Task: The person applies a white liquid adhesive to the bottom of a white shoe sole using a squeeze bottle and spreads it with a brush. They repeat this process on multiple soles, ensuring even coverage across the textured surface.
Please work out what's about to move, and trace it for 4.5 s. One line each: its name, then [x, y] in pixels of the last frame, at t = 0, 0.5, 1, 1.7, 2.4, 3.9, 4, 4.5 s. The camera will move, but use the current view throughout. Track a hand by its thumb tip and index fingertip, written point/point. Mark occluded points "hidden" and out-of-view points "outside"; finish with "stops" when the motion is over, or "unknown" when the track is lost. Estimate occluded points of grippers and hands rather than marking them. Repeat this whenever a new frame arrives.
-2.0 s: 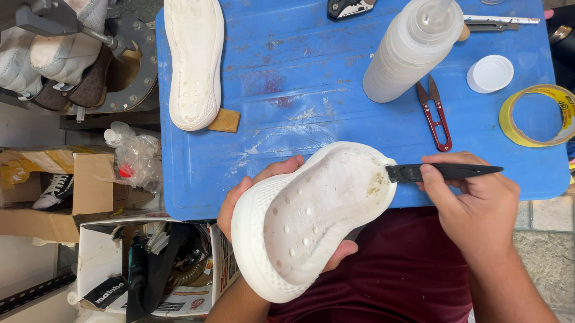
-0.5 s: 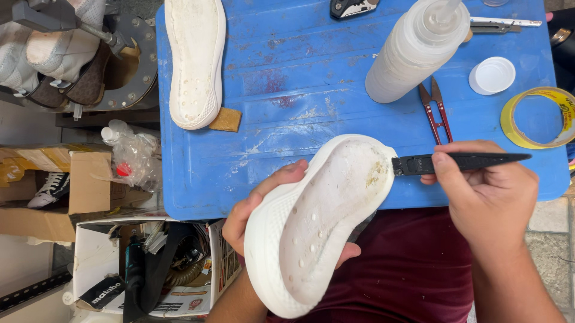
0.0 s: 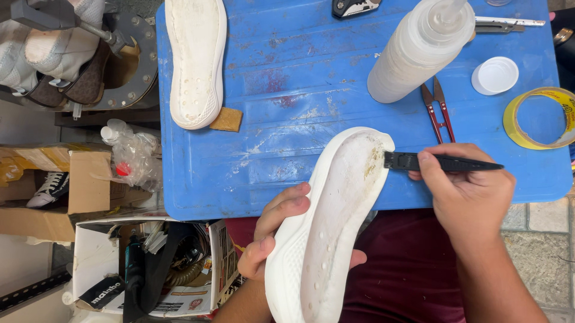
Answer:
white shoe sole: [331, 220] [330, 220] [310, 189] [335, 162] [333, 164] [347, 160] [354, 160] [351, 152]
black brush: [442, 163] [449, 161] [499, 162] [421, 163] [402, 155] hidden [523, 178] [505, 192]
left hand: [370, 259]/[277, 238] [367, 256]/[272, 233] [328, 229]/[235, 172] [308, 183]/[268, 137] [327, 196]/[264, 141] [289, 212]/[241, 128] [289, 213]/[237, 127] [290, 205]/[238, 145]
right hand: [428, 154]/[429, 152] [431, 147]/[433, 150] [535, 155]/[519, 158] [407, 162]/[414, 150] [398, 160]/[398, 143] [537, 160]/[529, 165] [537, 158]/[529, 168] [527, 168]/[513, 177]

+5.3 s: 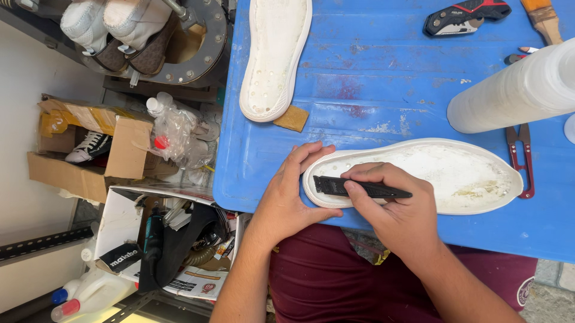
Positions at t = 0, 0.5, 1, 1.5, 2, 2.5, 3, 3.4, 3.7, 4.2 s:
black brush: [362, 188] [370, 186] [423, 175] [406, 184] [450, 183] [516, 186] [388, 187] [513, 180] [396, 194] [443, 187]
right hand: [351, 189]/[353, 178] [366, 183]/[367, 175] [412, 172]/[414, 165] [398, 185]/[406, 174] [443, 188]/[442, 172] [493, 177]/[502, 170] [385, 189]/[386, 175] [499, 174]/[507, 168] [395, 196]/[399, 187] [436, 184]/[439, 179]

